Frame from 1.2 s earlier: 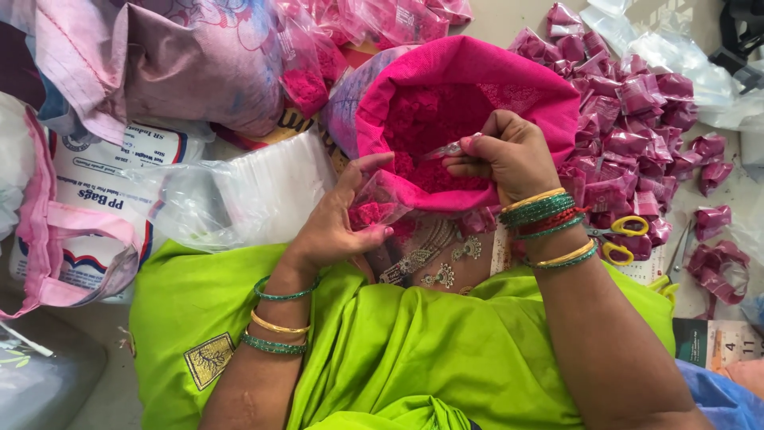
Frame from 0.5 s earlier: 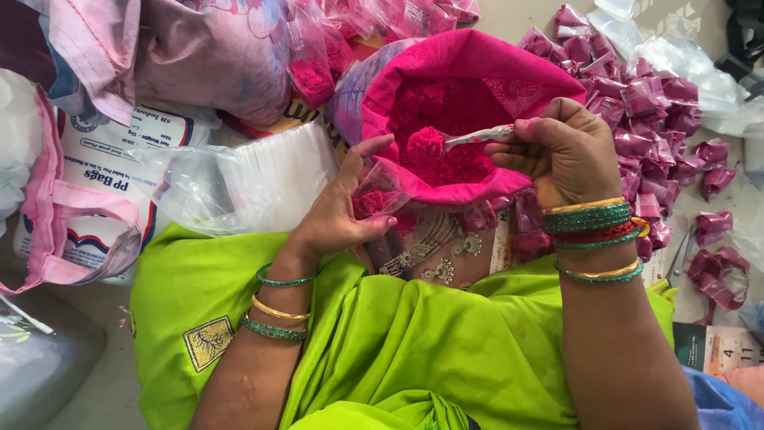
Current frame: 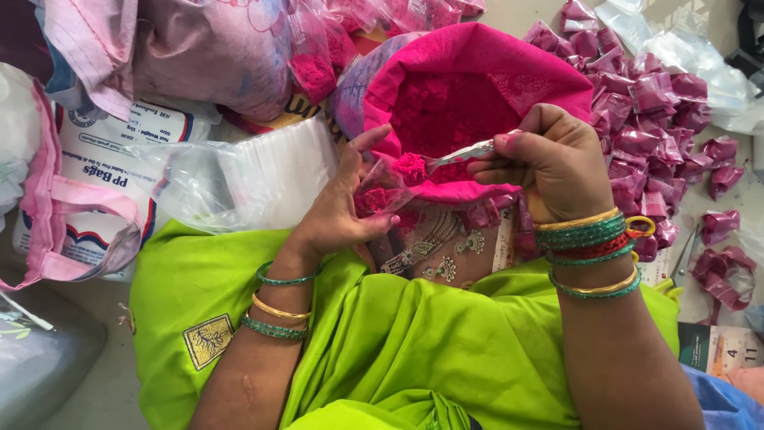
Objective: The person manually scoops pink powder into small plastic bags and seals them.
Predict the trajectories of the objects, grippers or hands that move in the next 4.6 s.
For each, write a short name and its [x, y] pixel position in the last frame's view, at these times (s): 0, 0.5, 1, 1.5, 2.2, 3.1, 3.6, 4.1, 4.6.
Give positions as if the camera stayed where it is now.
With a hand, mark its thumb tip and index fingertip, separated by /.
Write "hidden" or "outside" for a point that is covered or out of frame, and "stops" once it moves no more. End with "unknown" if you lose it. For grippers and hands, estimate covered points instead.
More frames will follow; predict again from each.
small metal spoon: [451, 156] [404, 207] hidden hidden hidden hidden [462, 190] stops
small clear plastic bag of pink powder: [381, 192] [379, 198] [359, 179] [386, 198] [413, 184] [428, 221] [402, 196] [407, 195] [420, 193]
left hand: [396, 223]/[384, 128] [394, 228]/[390, 131] [379, 219]/[358, 115] [401, 238]/[393, 126] [420, 230]/[422, 161] [429, 254]/[445, 198] [400, 245]/[423, 219] [359, 178]/[426, 190] [418, 233]/[435, 192]
right hand: [509, 134]/[522, 138] [445, 242]/[462, 240] [525, 129]/[523, 126] [430, 232]/[415, 174] [462, 222]/[451, 211] [460, 212]/[450, 205] [482, 217]/[467, 152] [439, 229]/[436, 168] [451, 213]/[448, 200]

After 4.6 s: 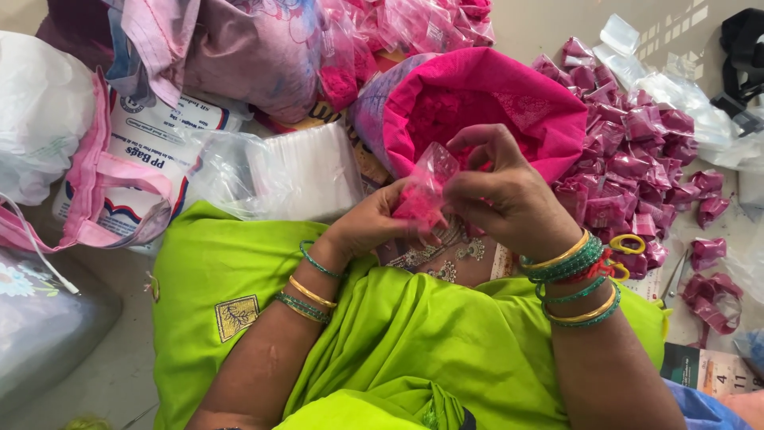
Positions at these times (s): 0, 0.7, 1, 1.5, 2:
left hand: [421, 228]/[438, 195] [430, 241]/[443, 194] [409, 222]/[438, 198] [387, 186]/[433, 181] [425, 237]/[440, 187]
right hand: [452, 208]/[450, 196] [433, 223]/[411, 209] [461, 222]/[447, 200] [449, 214]/[447, 202] [448, 228]/[432, 208]

